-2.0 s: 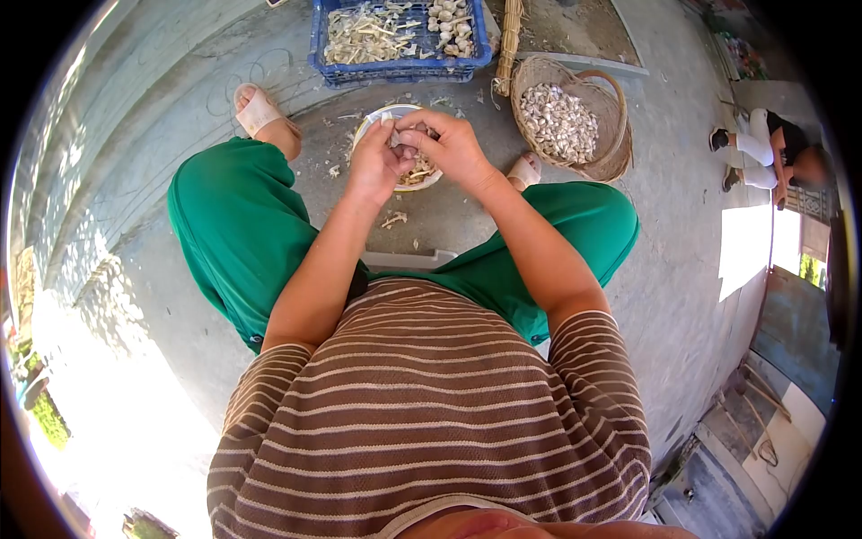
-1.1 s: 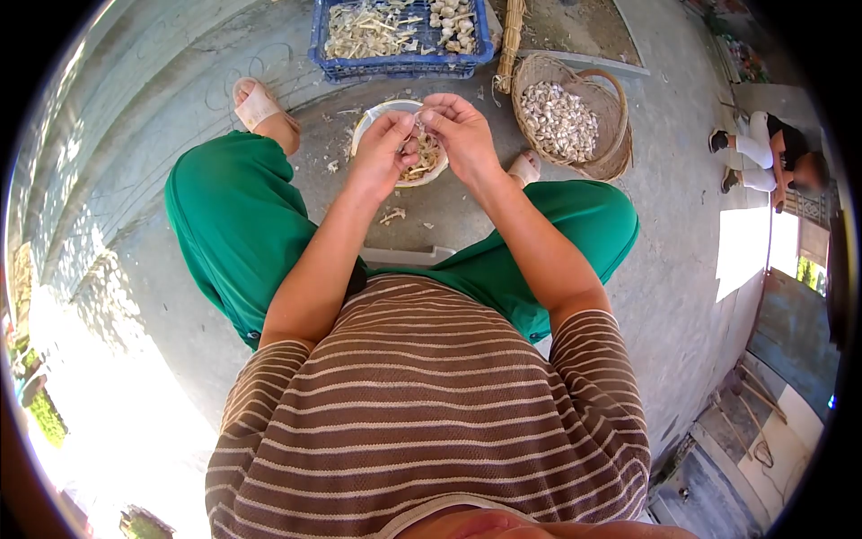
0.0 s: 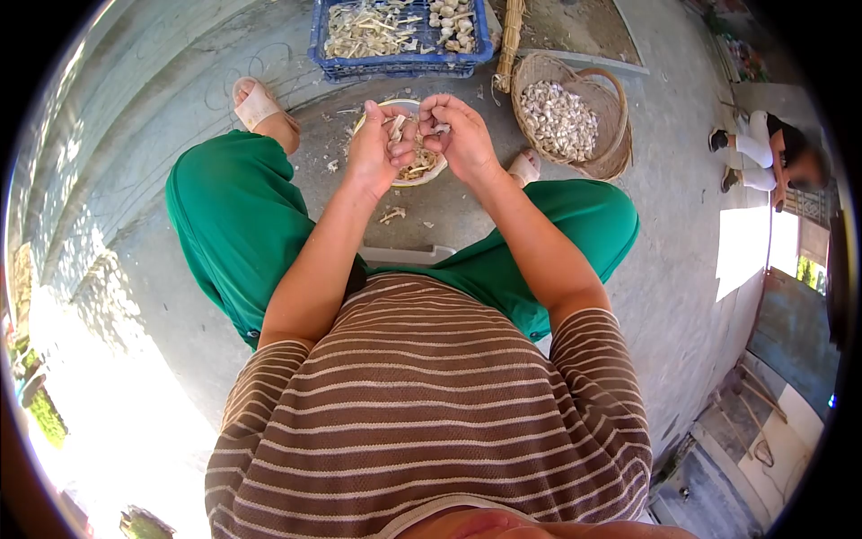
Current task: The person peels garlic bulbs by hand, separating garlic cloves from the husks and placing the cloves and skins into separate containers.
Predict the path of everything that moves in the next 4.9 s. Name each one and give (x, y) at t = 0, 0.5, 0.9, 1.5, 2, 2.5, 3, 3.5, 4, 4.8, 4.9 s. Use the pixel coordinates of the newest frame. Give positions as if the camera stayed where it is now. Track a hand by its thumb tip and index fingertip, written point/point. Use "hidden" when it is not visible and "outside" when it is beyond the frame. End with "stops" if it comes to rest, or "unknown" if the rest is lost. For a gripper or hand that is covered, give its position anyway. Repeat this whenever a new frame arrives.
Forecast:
garlic cloves: (439, 128) (412, 122) (411, 124) (429, 131) (441, 137) hidden hidden hidden hidden hidden hidden
small garlic bulb with stem: hidden hidden hidden hidden hidden hidden (450, 40) (440, 40) (453, 98) (414, 110) (412, 108)
left hand: (372, 103)/(406, 110) (402, 117)/(409, 122) (399, 120)/(401, 124) (370, 110)/(395, 108) (415, 111)/(431, 103) (404, 109)/(409, 104) (420, 108)/(426, 103) (428, 85)/(434, 80) (441, 86)/(451, 81) (405, 110)/(411, 101) (400, 107)/(406, 99)
right hand: (436, 103)/(425, 103) (417, 117)/(418, 120) (422, 116)/(424, 123) (421, 116)/(418, 118) (447, 115)/(434, 121) (564, 95)/(552, 90) (470, 31)/(471, 25) (459, 29)/(457, 27) (470, 96)/(467, 86) (425, 105)/(428, 109) (417, 106)/(422, 107)

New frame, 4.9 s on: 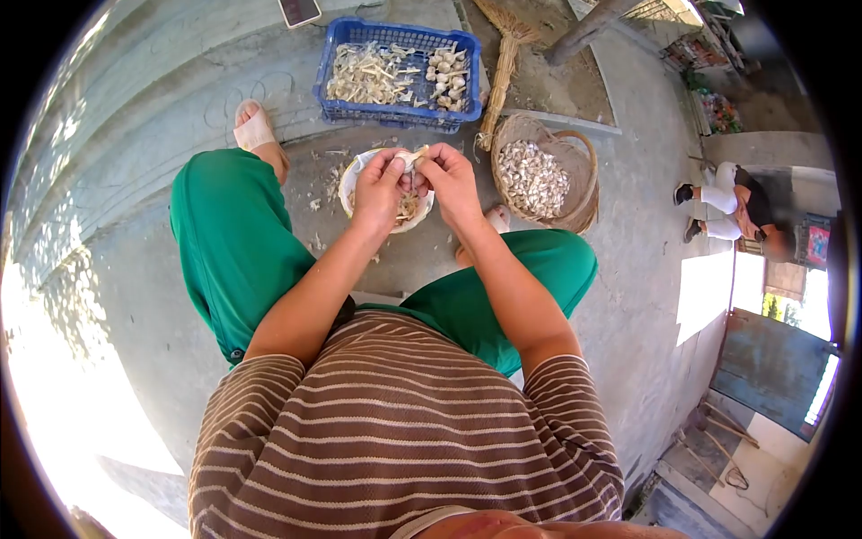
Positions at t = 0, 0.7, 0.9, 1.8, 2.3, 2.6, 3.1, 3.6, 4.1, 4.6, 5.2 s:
left hand: (399, 160)/(405, 153) (408, 152)/(412, 138) (411, 154)/(409, 140) (397, 148)/(400, 141) (409, 147)/(409, 135) (400, 149)/(406, 142) (399, 147)/(405, 140) (414, 153)/(417, 148) (413, 154)/(418, 153) (409, 158)/(414, 155) (423, 160)/(419, 159)
right hand: (416, 161)/(420, 163) (426, 156)/(427, 144) (427, 156)/(429, 149) (423, 157)/(421, 150) (427, 152)/(424, 150) (441, 148)/(433, 144) (420, 157)/(425, 151) (423, 161)/(425, 153) (419, 161)/(425, 159) (428, 163)/(428, 162) (424, 169)/(429, 164)

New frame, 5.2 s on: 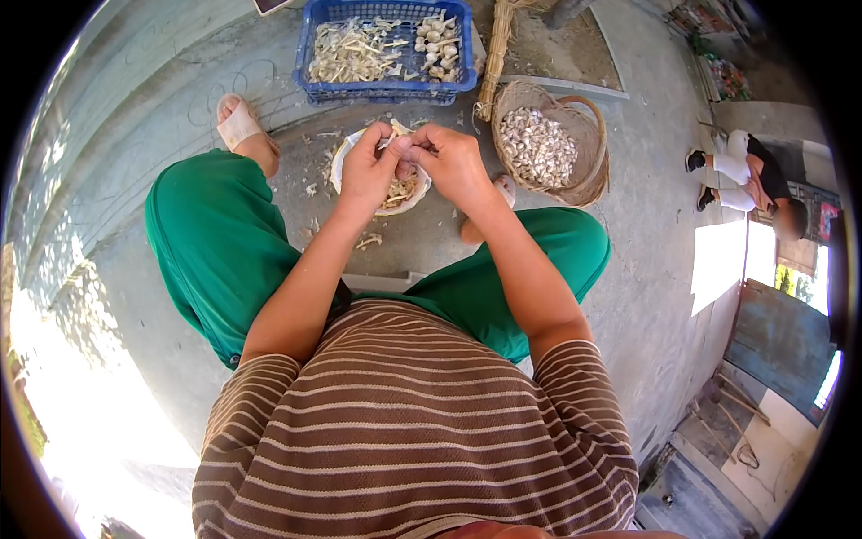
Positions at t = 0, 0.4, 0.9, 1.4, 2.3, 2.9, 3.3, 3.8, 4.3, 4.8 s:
white garlic bulb with stem: hidden hidden hidden (431, 64) (407, 96) (384, 156) (390, 169) (393, 158) (389, 161) (386, 164)
left hand: (408, 141)/(404, 140) (388, 129)/(392, 134) (395, 150)/(398, 143) (404, 141)/(408, 137) (388, 119)/(390, 109) (364, 139)/(384, 150) (381, 150)/(395, 166) (390, 155)/(391, 146) (375, 147)/(398, 164) (372, 141)/(400, 164)
right hand: (410, 151)/(416, 145) (421, 140)/(412, 146) (502, 113)/(496, 108) (451, 68)/(450, 67) (426, 87)/(431, 84) (385, 149)/(393, 144) (396, 162)/(400, 157) (405, 151)/(403, 154) stops

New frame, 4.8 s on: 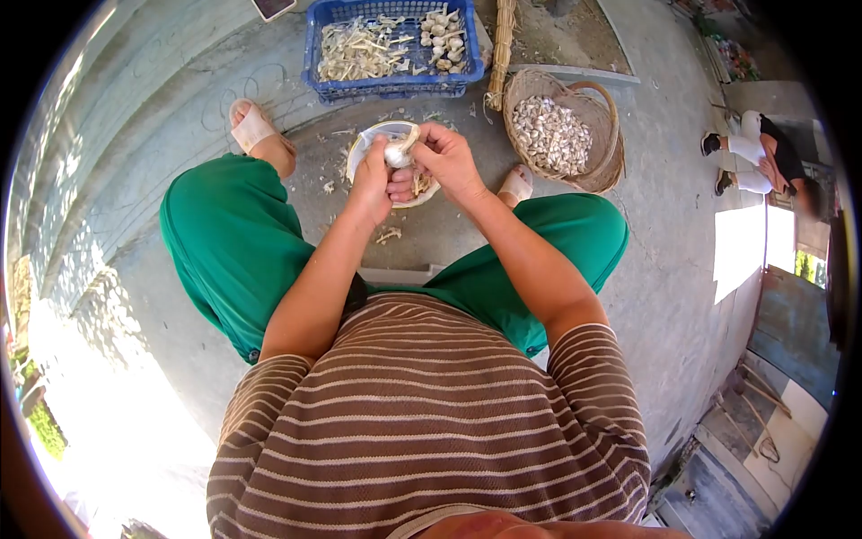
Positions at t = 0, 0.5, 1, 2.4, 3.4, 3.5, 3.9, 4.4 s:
left hand: (382, 133)/(411, 154) (377, 132)/(402, 147) (382, 141)/(395, 161) (378, 141)/(398, 147) (387, 145)/(397, 151) (383, 143)/(393, 150) (384, 147)/(386, 147) (417, 158)/(408, 153)
right hand: (411, 146)/(411, 146) (408, 148)/(411, 144) (401, 149)/(402, 152) (398, 141)/(396, 145) (412, 142)/(408, 143) (411, 149)/(411, 142) (407, 151)/(401, 162) (417, 147)/(413, 159)

